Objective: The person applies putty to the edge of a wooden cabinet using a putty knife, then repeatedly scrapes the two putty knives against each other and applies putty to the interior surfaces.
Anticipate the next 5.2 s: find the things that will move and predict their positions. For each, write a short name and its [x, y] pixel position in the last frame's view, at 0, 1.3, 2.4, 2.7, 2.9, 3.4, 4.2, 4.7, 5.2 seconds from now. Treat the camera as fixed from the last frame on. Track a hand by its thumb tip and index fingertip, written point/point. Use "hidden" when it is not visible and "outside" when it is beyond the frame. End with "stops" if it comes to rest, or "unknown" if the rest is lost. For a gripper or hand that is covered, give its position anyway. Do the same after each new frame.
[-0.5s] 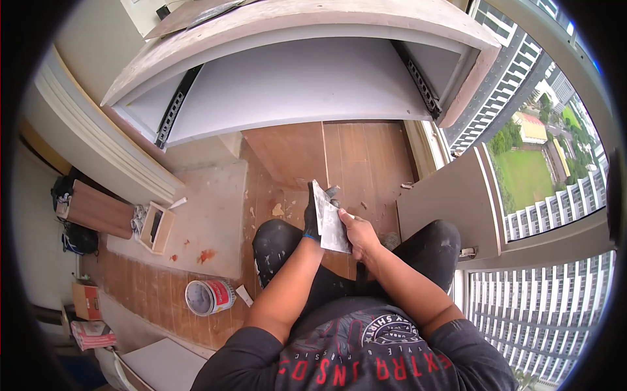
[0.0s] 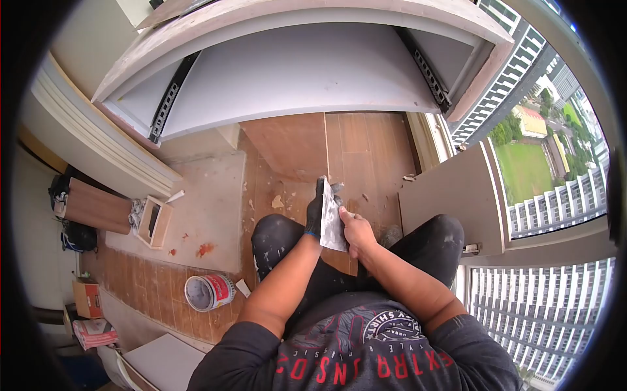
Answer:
flat metal putty scraper: [326, 200] [344, 213] [331, 190] [332, 195] [332, 196] [341, 210] [346, 215] [317, 205] [310, 192]
flat metal putty scraper: [334, 230] [395, 183] [336, 213] [334, 217] [335, 218] [349, 203] [358, 192] [332, 218] [319, 226]
left hand: [318, 179]/[339, 188] [346, 208]/[338, 188] [324, 183]/[339, 182] [326, 195]/[341, 195] [326, 196]/[340, 196] [350, 209]/[345, 212] [342, 202]/[350, 212] [311, 186]/[333, 184] [304, 188]/[310, 185]
right hand: [342, 206]/[340, 220] [419, 172]/[414, 176] [339, 223]/[338, 207] [342, 212]/[341, 201] [343, 206]/[341, 197] [355, 198]/[352, 200] [363, 189]/[360, 182] [339, 210]/[336, 210] [324, 221]/[326, 220]

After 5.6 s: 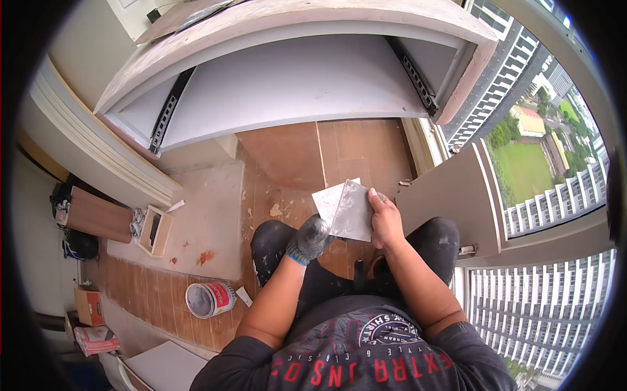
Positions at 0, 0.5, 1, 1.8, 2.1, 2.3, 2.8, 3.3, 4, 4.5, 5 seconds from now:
flat metal putty scraper: [328, 201] [341, 202] [327, 197] [328, 202] [330, 204] [331, 199] [335, 215] [330, 205] [323, 192] [320, 195] [322, 215]
flat metal putty scraper: [354, 211] [334, 221] [322, 215] [330, 211] [336, 210] [330, 214] [336, 203] [329, 197] [320, 207] [347, 204] [375, 192]
left hand: [324, 213]/[344, 211] [338, 217]/[341, 202] [325, 206]/[331, 196] [336, 216]/[338, 201] [340, 219]/[342, 199] [338, 218]/[339, 200] [331, 222]/[333, 196] [338, 214]/[336, 194] [328, 205]/[331, 192] [318, 202]/[322, 193] [317, 218]/[313, 207]
right hand: [372, 188]/[361, 194] [336, 226]/[333, 212] [324, 209]/[323, 200] [334, 199]/[334, 200] [342, 200]/[341, 201] [331, 204]/[331, 201] [343, 189]/[341, 197] [330, 193]/[330, 191] [326, 197]/[326, 192] [351, 195]/[349, 193] [393, 173]/[383, 181]

